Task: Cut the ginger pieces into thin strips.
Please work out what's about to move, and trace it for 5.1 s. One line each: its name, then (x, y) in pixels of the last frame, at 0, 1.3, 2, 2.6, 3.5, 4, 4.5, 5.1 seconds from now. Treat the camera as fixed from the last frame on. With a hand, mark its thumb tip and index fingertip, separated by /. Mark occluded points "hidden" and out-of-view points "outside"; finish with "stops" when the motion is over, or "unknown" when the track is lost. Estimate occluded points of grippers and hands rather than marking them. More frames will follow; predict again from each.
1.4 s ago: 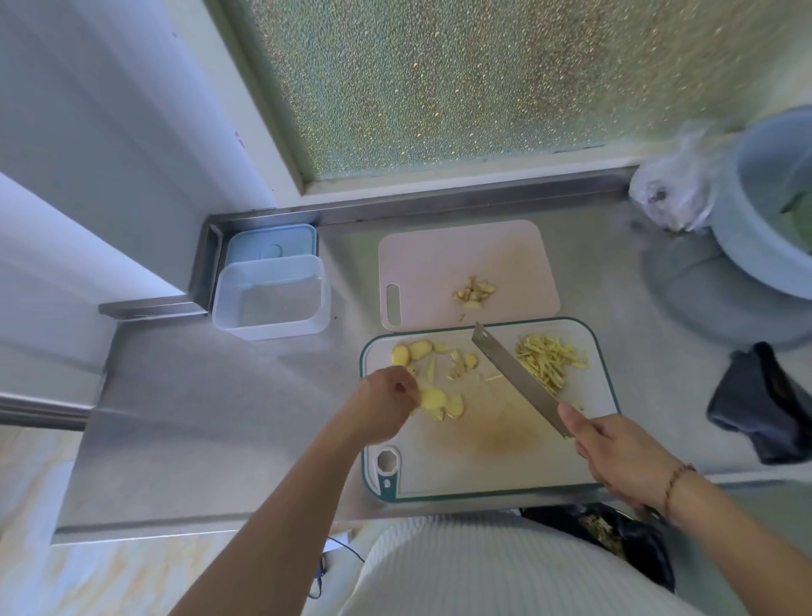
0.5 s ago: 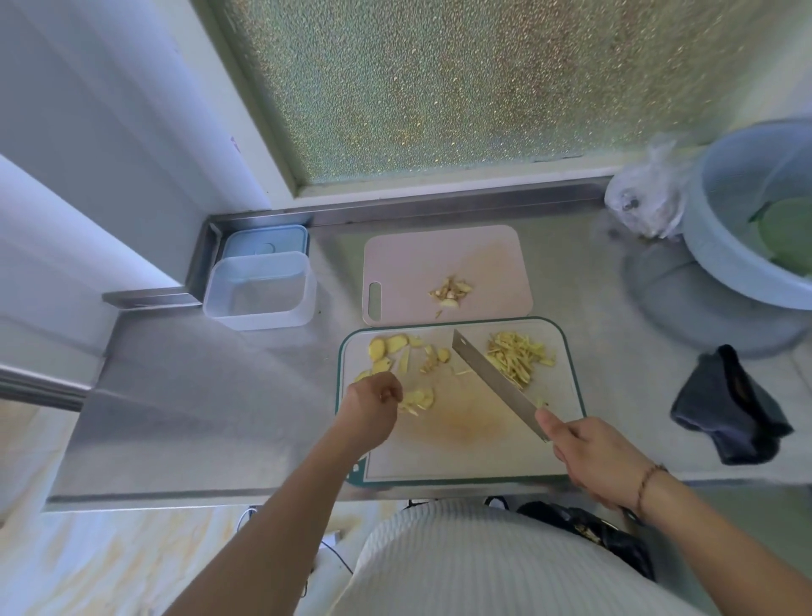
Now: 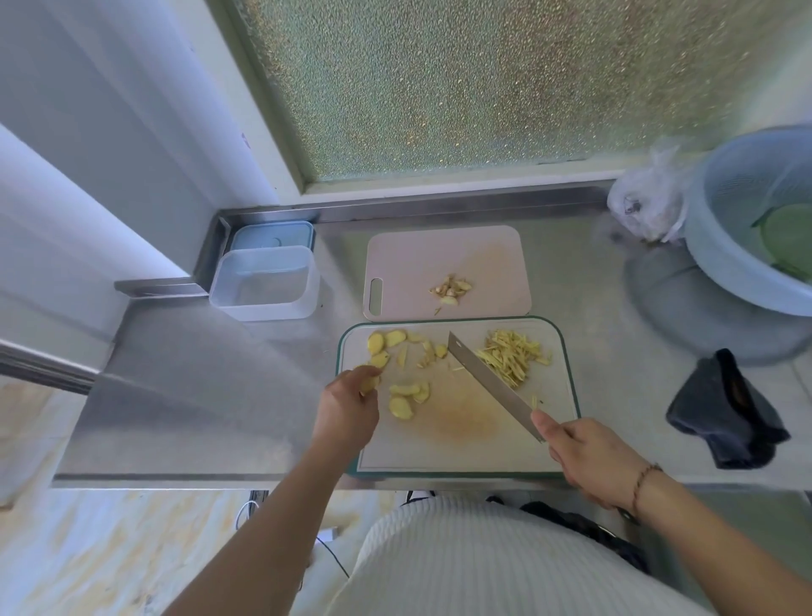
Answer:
steel cleaver: (500, 390) (498, 381) (506, 392) (501, 403) (519, 405) (512, 377) (497, 399) (490, 409)
large oval ginger slice: (401, 408) (401, 408) (450, 410) (484, 416) (502, 427) (500, 424) stops
left hand: (364, 391)/(376, 373) (394, 402)/(395, 399) (435, 407)/(450, 390) (473, 428)/(475, 413) (493, 432)/(492, 421) (495, 424)/(493, 422) (487, 433)/(487, 429) (490, 429)/(487, 424)
right hand: (532, 409)/(571, 459) (530, 397)/(568, 445) (537, 410)/(573, 457) (537, 430)/(572, 474) (558, 421)/(604, 460) (543, 390)/(582, 435) (531, 432)/(576, 467) (532, 431)/(570, 480)

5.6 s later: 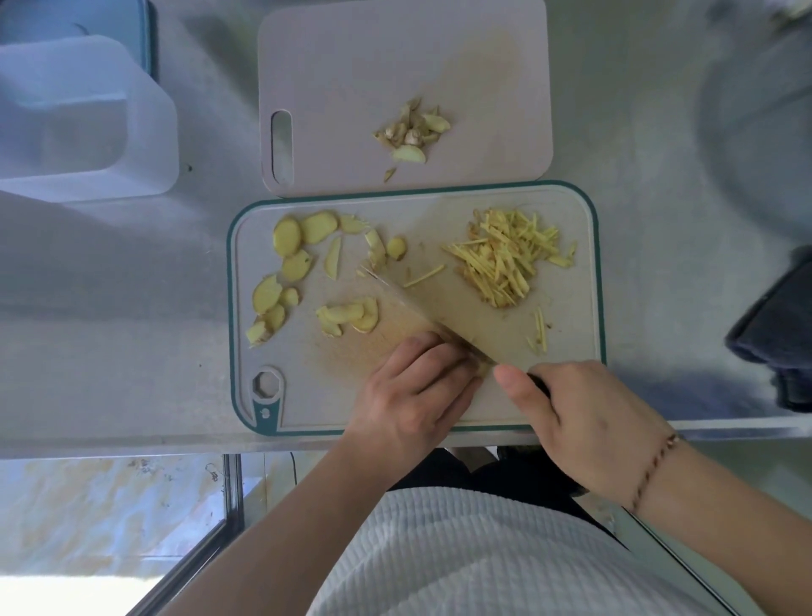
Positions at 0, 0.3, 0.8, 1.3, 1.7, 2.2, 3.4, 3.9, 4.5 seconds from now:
steel cleaver: (444, 328) (450, 338) (433, 330) (437, 332) (446, 343) (432, 334) (403, 318) (405, 322) (406, 328)
right hand: (503, 373)/(550, 428) (518, 390)/(573, 446) (496, 379)/(542, 430) (499, 388)/(545, 438) (506, 402)/(556, 460) (490, 388)/(539, 441) (462, 369)/(512, 423) (464, 370)/(504, 422) (465, 385)/(503, 425)

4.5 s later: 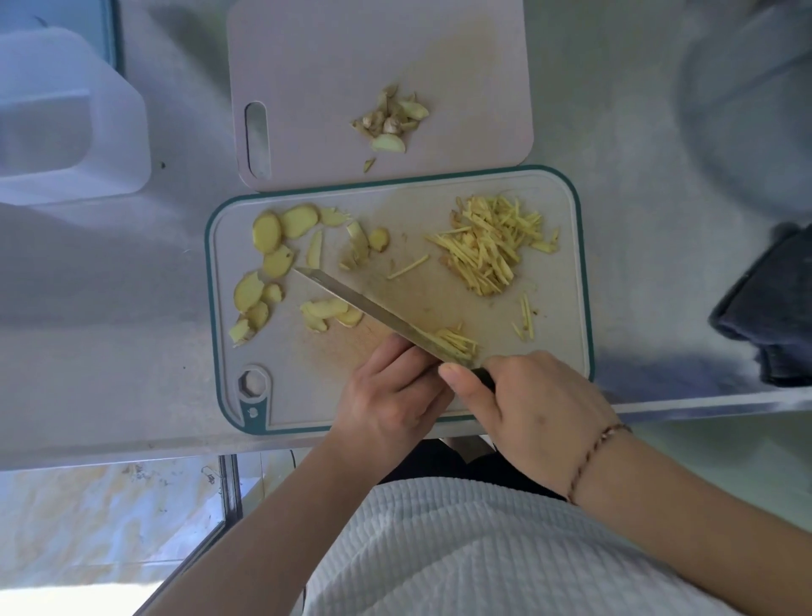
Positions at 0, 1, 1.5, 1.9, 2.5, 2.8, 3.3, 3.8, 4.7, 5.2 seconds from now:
steel cleaver: (391, 320) (413, 331) (431, 348) (415, 345) (419, 340) (423, 336) (416, 341) (426, 345) (406, 333) (457, 339)
large oval ginger slice: (455, 343) (455, 345) (456, 345) (453, 347) (455, 347) (455, 346) (455, 347) (455, 349) (455, 346) (472, 329)
left hand: (448, 358)/(442, 356) (448, 362)/(446, 354) (441, 362)/(444, 355) (440, 365)/(441, 359) (441, 364)/(442, 355) (439, 365)/(441, 358) (440, 367)/(437, 362) (439, 367)/(436, 361) (436, 372)/(435, 369) (412, 387)/(413, 382)
right hand: (451, 374)/(492, 413) (470, 388)/(512, 432) (492, 399)/(542, 469) (478, 398)/(523, 452) (477, 396)/(521, 448) (471, 388)/(513, 443) (469, 393)/(506, 445) (474, 401)/(515, 458) (443, 381)/(492, 432) (519, 368)/(582, 403)

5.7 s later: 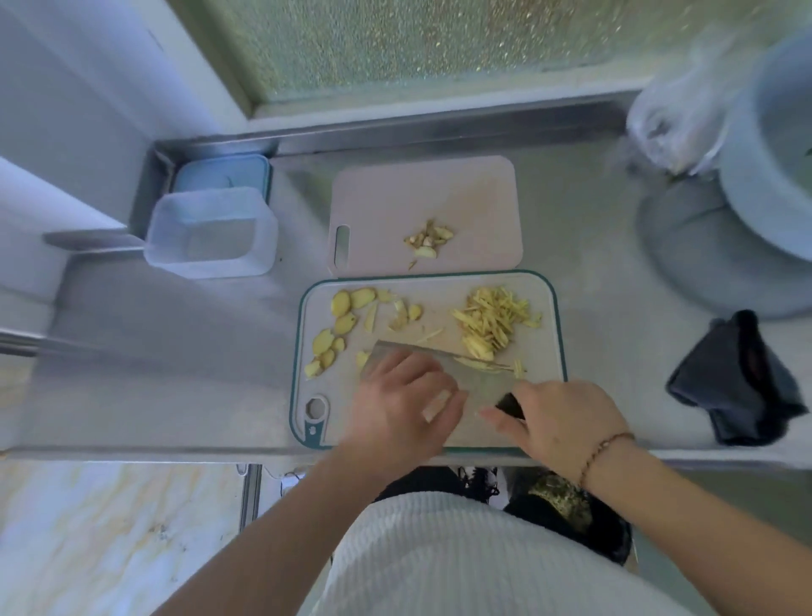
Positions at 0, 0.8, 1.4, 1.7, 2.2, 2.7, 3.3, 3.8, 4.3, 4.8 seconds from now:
steel cleaver: (450, 381) (438, 360) (433, 372) (430, 398) (429, 402) (435, 403) (453, 397) (455, 399) (460, 401) (467, 399)
ginger peel scraps: (400, 312) hidden hidden hidden hidden hidden (397, 314) (401, 279) (405, 245) (402, 255)
left hand: (458, 385)/(447, 392) (429, 310)/(440, 302) (398, 281)/(417, 279) (395, 320)/(411, 295) (388, 330)/(392, 321) (396, 320)/(399, 319) (396, 310)/(396, 313) (406, 301)/(407, 303) (383, 253)/(403, 248) (397, 325)/(402, 327)
right hand: (479, 417)/(513, 407) (459, 388)/(510, 375) (455, 415)/(508, 401) (461, 451)/(506, 434) (450, 458)/(503, 457) (459, 462)/(507, 458) (490, 456)/(523, 448) (489, 463)/(526, 457) (494, 462)/(530, 460) (504, 460)/(537, 457)

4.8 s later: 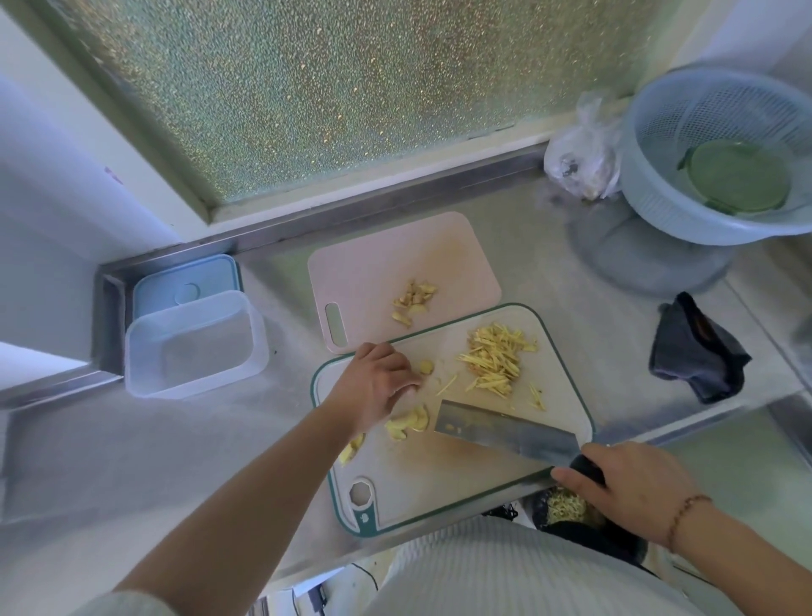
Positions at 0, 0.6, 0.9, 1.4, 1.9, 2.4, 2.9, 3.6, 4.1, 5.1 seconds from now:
steel cleaver: (511, 434) (509, 433) (512, 433) (512, 433) (512, 432) (510, 431) (504, 435) (508, 424) (495, 424) (482, 411)
left hand: (416, 384)/(418, 385) (404, 366)/(413, 361) (390, 307)/(398, 301) (377, 311)/(385, 309) (408, 346)/(421, 335) (415, 359)/(420, 362) (358, 350)/(372, 356) (405, 373)/(417, 367) (409, 389)/(407, 391) (468, 415)/(472, 413)
right hand: (578, 480)/(585, 467) (568, 476)/(582, 466) (561, 471)/(583, 465) (563, 474)/(581, 465) (564, 471)/(586, 469) (560, 471)/(587, 470) (555, 474)/(582, 471) (549, 443)/(596, 488) (533, 425)/(574, 475) (524, 445)/(563, 475)

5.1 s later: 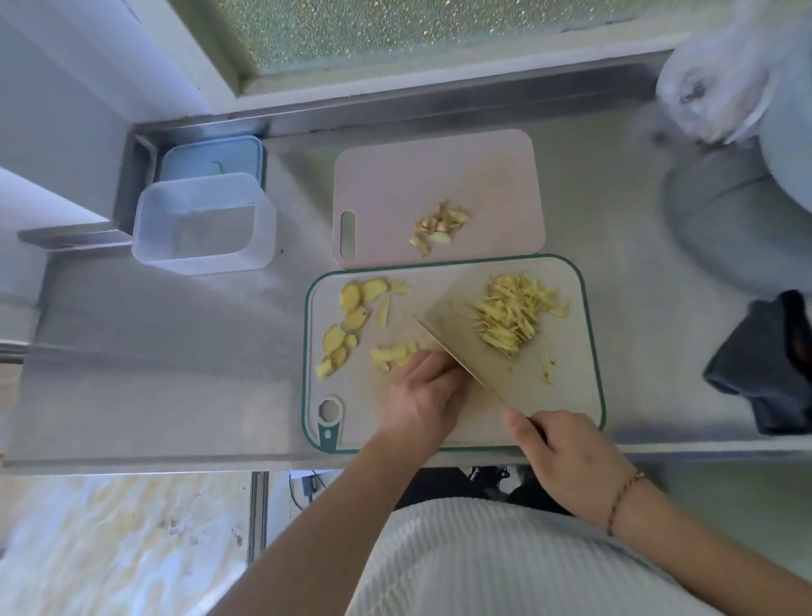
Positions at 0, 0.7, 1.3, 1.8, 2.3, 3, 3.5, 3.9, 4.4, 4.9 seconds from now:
steel cleaver: (472, 365) (455, 349) (458, 361) (452, 357) (454, 344) (450, 350) (453, 346) (470, 393) (490, 356) (490, 357)
left hand: (460, 366)/(467, 365) (459, 368)/(462, 367) (452, 369)/(459, 370) (453, 372)/(458, 371) (454, 375)/(458, 373) (452, 381)/(456, 377) (455, 375)/(456, 379) (411, 390)/(419, 381) (340, 315)/(343, 293) (357, 300)/(350, 287)
right hand: (506, 414)/(544, 459) (492, 393)/(517, 441) (494, 406)/(521, 456) (484, 398)/(509, 450) (481, 392)/(512, 447) (481, 398)/(508, 453) (471, 390)/(495, 444) (513, 430)/(554, 478) (524, 386)/(561, 438) (525, 387)/(562, 439)

